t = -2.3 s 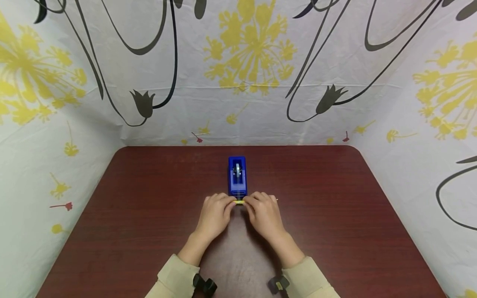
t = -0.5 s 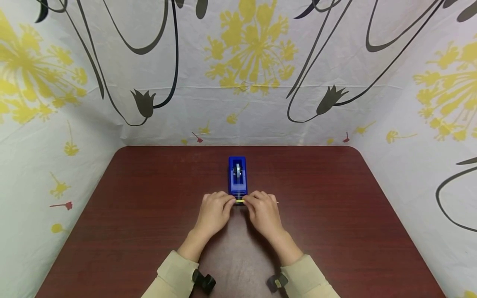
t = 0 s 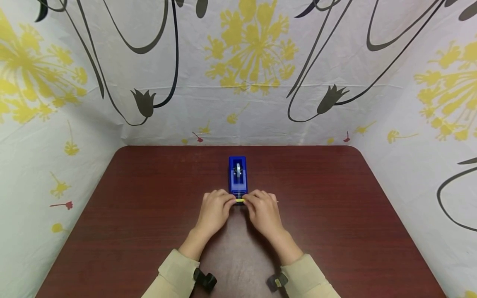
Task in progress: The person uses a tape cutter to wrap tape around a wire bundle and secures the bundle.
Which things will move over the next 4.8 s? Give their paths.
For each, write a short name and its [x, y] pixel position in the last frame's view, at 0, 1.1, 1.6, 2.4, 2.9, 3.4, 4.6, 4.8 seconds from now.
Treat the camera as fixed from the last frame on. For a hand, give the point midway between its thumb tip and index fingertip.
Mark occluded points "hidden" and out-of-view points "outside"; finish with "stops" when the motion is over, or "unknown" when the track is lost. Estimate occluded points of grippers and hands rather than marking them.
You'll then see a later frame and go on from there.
left hand: [240, 200] [241, 199] [240, 190] [243, 187] [243, 187] [243, 188] [243, 200] [242, 202]

